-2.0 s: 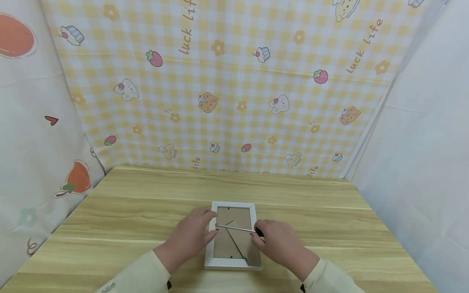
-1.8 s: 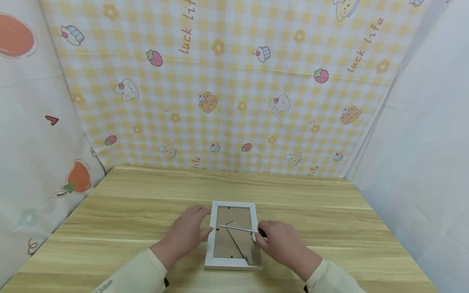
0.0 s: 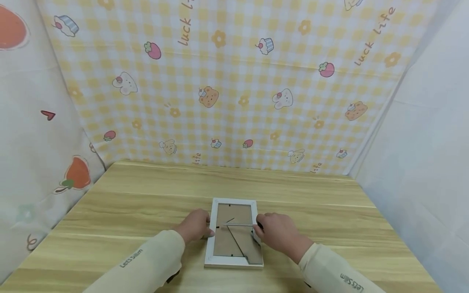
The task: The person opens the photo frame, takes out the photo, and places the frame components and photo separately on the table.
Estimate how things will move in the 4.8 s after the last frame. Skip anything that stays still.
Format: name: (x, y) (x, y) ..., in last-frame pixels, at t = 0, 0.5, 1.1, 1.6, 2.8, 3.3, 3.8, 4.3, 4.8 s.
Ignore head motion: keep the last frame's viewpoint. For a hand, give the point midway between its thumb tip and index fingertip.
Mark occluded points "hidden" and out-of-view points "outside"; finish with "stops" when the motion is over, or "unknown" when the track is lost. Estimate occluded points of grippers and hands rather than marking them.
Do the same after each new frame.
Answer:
white photo frame: (234, 232) (234, 232) (234, 232) (234, 232) (233, 232) (232, 234) (230, 247) (232, 232) (233, 232)
screwdriver with black and yellow handle: (254, 225) (251, 226) (248, 226) (248, 226) (232, 218) (226, 205) (214, 190) (226, 214) (242, 214)
right hand: (257, 230) (254, 229) (252, 230) (251, 229) (241, 215) (221, 211) (211, 213) (229, 208) (247, 218)

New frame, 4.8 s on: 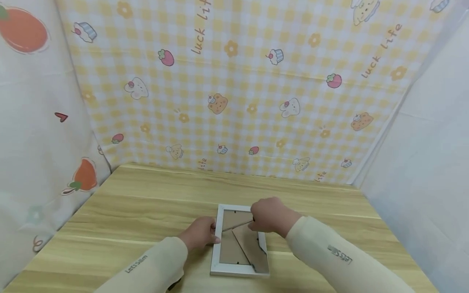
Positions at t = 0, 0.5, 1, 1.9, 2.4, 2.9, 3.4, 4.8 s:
screwdriver with black and yellow handle: (250, 221) (266, 227) (266, 235) (261, 236) (262, 233) (261, 231) (266, 235) (273, 248)
left hand: (214, 240) (213, 241) (212, 247) (214, 252) (217, 257) (217, 261) (205, 236) (205, 224)
right hand: (255, 226) (265, 239) (264, 248) (261, 248) (261, 245) (259, 243) (265, 247) (273, 260)

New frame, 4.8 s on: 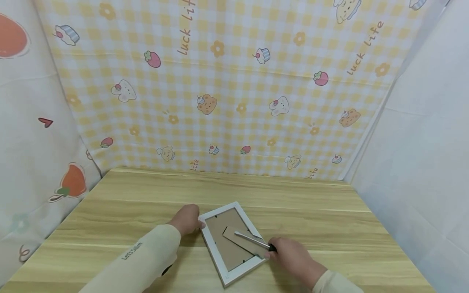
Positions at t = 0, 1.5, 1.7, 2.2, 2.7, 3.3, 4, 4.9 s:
screwdriver with black and yellow handle: (266, 246) (268, 226) (267, 225) (267, 224) (270, 229) (267, 238) (265, 235) (264, 233)
left hand: (197, 225) (195, 246) (195, 249) (195, 251) (193, 237) (196, 235) (193, 244) (192, 252)
right hand: (266, 257) (267, 236) (266, 235) (266, 234) (270, 243) (267, 252) (265, 248) (264, 244)

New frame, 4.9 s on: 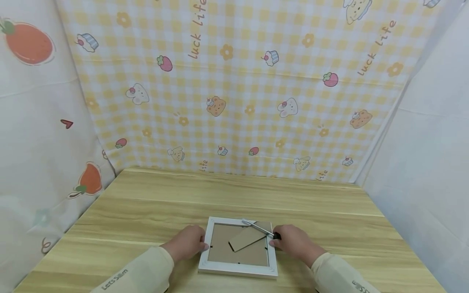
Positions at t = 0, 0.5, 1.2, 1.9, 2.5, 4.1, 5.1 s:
white photo frame: (239, 246) (239, 246) (239, 246) (238, 247) (238, 247) (238, 248) (237, 259)
screwdriver with black and yellow handle: (271, 234) (270, 232) (253, 244) (247, 246) (246, 247) (225, 236) (216, 206)
right hand: (271, 245) (269, 244) (252, 252) (247, 256) (246, 257) (234, 234) (207, 233)

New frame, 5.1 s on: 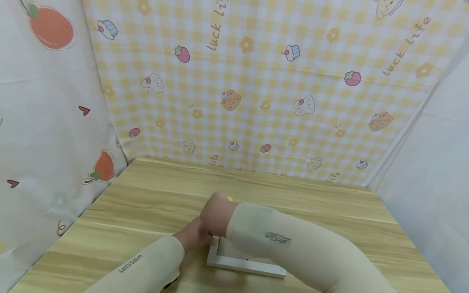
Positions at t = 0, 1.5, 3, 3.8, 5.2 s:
white photo frame: (245, 256) (247, 243) stops
screwdriver with black and yellow handle: (228, 201) (281, 242) (276, 230) (283, 230) (283, 236)
left hand: (213, 238) (209, 244) (213, 254) (206, 237) (207, 233)
right hand: (218, 227) (281, 256) (277, 242) (282, 241) (282, 246)

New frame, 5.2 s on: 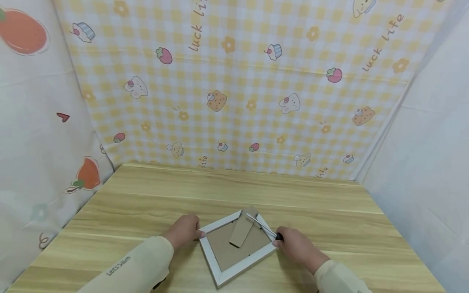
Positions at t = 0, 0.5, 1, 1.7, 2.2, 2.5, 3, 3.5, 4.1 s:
screwdriver with black and yellow handle: (274, 234) (272, 224) (270, 220) (272, 217) (268, 239) (264, 240) (264, 236) (262, 234) (258, 231)
left hand: (197, 236) (197, 240) (198, 248) (200, 238) (209, 233) (211, 233) (211, 237) (208, 243) (206, 248)
right hand: (273, 244) (272, 235) (270, 229) (271, 228) (268, 252) (264, 253) (262, 249) (261, 246) (258, 243)

